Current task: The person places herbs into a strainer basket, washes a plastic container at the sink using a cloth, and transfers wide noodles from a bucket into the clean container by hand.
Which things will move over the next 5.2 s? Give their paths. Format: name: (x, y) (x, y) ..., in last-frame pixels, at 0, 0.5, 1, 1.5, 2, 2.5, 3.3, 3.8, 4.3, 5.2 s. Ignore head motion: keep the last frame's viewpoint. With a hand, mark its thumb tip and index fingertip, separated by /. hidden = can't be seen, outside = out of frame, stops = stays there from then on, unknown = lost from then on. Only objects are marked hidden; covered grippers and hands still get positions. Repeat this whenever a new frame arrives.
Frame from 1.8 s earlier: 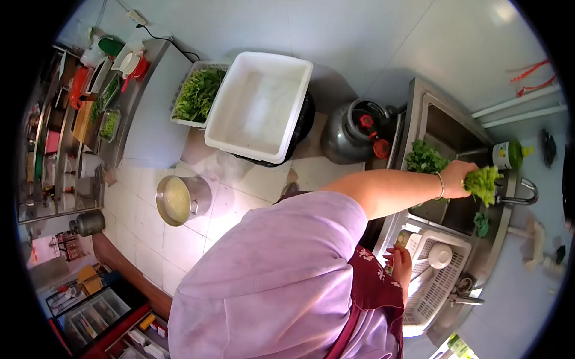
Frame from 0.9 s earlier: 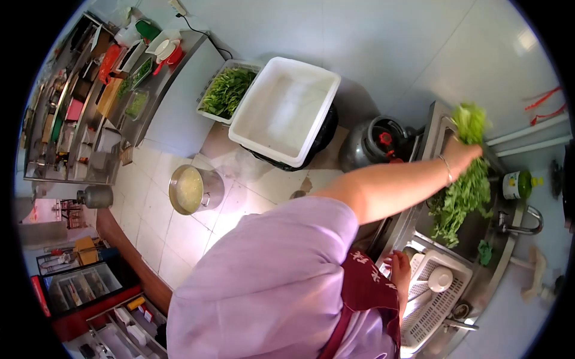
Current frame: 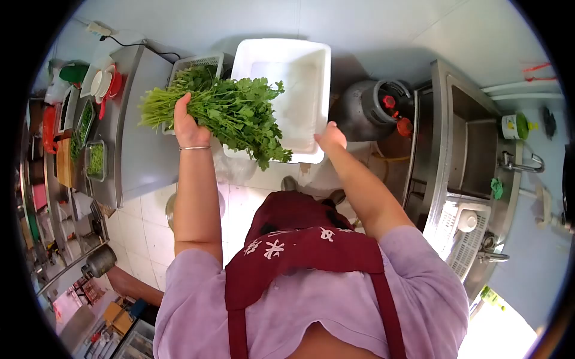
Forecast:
bunch of cilantro: (225, 109) (202, 101) (234, 92) (279, 99) (266, 114) (255, 111) (264, 115) (274, 126) (276, 134) (281, 129)
white plastic tub: (284, 97) (279, 96) (452, 126) (477, 158) (465, 116) (463, 117) stops
left hand: (188, 94)/(195, 86) (154, 84)/(165, 77) (195, 41)/(201, 39) (249, 49)/(250, 49) (237, 71)/(242, 73) (237, 70)/(244, 70) (280, 67)/(279, 73) (270, 102)/(271, 108) (260, 117)/(257, 123) (272, 105)/(270, 105)
right hand: (318, 136)/(331, 128) (329, 121)/(333, 120) (476, 189)/(476, 188) (477, 213)/(476, 209) (477, 166)/(471, 165) (483, 173)/(475, 174) (261, 96)/(264, 87) (280, 102)/(282, 108) (292, 124)/(300, 126) (305, 113)/(308, 106)

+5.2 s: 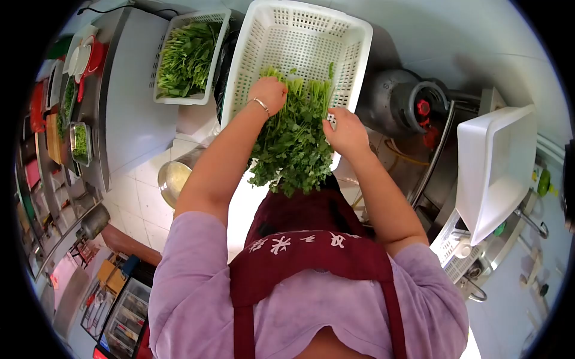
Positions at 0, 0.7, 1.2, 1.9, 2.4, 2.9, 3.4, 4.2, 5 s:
left hand: (284, 97)/(282, 95) (279, 83)/(275, 83) (253, 108)/(257, 104) (265, 113)/(264, 109) (263, 110)/(262, 107) (281, 98)/(274, 96) (264, 90)/(259, 82) (341, 164)/(339, 139) (395, 220)/(398, 214)
right hand: (327, 121)/(332, 110) (334, 122)/(334, 116) (300, 114)/(287, 106) (290, 98)/(288, 96) (285, 92)/(284, 88) (288, 84)/(287, 84) (309, 84)/(308, 83) (342, 181)/(351, 167) (428, 277)/(434, 271)

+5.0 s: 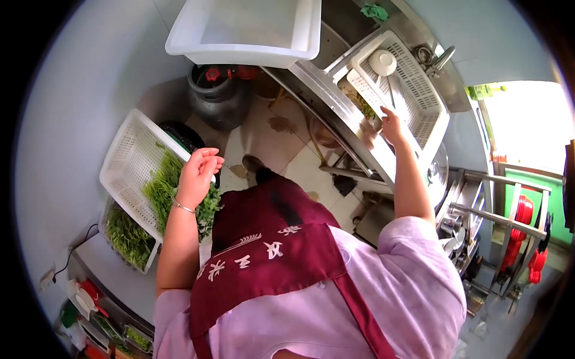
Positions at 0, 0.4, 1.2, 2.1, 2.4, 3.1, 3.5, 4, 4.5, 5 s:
bunch of cilantro: (175, 193) (175, 193) (181, 196) (185, 196) stops
left hand: (213, 158)/(217, 151) (171, 178)/(173, 171) (167, 203)/(164, 204) (163, 203)/(161, 196) (162, 216)/(163, 211) (162, 213)/(163, 209) (158, 211)/(155, 205) (160, 204)/(153, 209) (154, 216)/(148, 204) (157, 213)/(149, 205)
right hand: (384, 117)/(380, 107) (381, 102)/(379, 96) (174, 191)/(172, 190) (172, 191)/(169, 194) (180, 175)/(179, 177) (178, 188)/(177, 188) (170, 188)/(169, 187) (167, 189)/(162, 190) (165, 201)/(160, 203) (171, 191)/(167, 192)

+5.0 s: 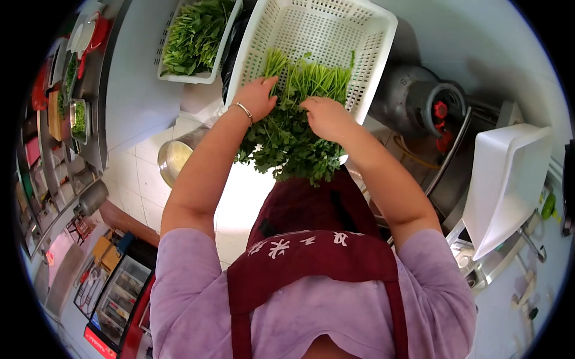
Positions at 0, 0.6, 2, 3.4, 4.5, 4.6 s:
left hand: (266, 96)/(271, 77) (228, 128)/(229, 117) (299, 70)/(294, 69) (299, 115)/(302, 107) (293, 99)/(294, 93) (295, 97)/(294, 89)
right hand: (314, 117)/(307, 108) (362, 156)/(363, 146) (360, 164)/(361, 157) (442, 282)/(442, 282) (353, 144)/(358, 127) (348, 136)/(355, 117)

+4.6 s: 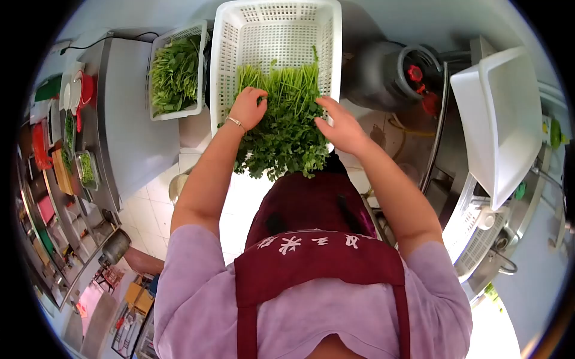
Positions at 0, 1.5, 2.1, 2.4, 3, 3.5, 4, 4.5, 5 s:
small green leaf scrap: hidden hidden hidden hidden hidden (290, 74) (359, 95) (486, 235) hidden
left hand: (267, 101)/(266, 95) (292, 92)/(281, 85) (276, 91)/(276, 92) (274, 95)/(268, 96) (275, 92)/(274, 91) (280, 94)/(273, 96) (245, 93)/(242, 86) (276, 73)/(273, 69) (281, 76)/(278, 70)
right hand: (320, 119)/(323, 101) (305, 116)/(320, 100) (304, 112)/(306, 94) (304, 125)/(302, 118) (290, 86)/(293, 81) (285, 78)/(287, 74) (364, 104)/(362, 100) (482, 240)/(483, 238) (464, 241)/(468, 235)

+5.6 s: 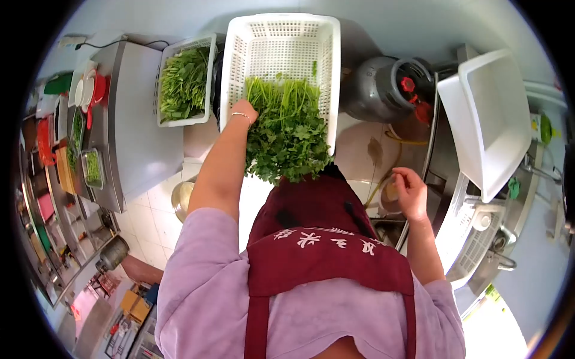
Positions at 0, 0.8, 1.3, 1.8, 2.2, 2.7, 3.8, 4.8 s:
bunch of cilantro: (286, 128) (287, 129) (284, 128) (284, 128) (285, 129) (274, 134) stops
white plastic tub: (488, 117) (488, 117) (488, 117) (488, 117) (488, 117) (488, 117) (494, 117) (443, 177)
left hand: (252, 111)/(246, 110) (275, 122)/(265, 111) (248, 111)/(244, 104) (245, 128)/(246, 125) (257, 121)/(249, 121) (244, 128)/(248, 120) (282, 233)/(287, 220) (299, 318)/(295, 300)
right hand: (399, 176)/(396, 171) (379, 165)/(376, 160) (379, 169)/(378, 164) (374, 179)/(373, 174) (374, 188)/(374, 182) (396, 190)/(396, 182) (492, 192)/(479, 177) (406, 301)/(412, 285)

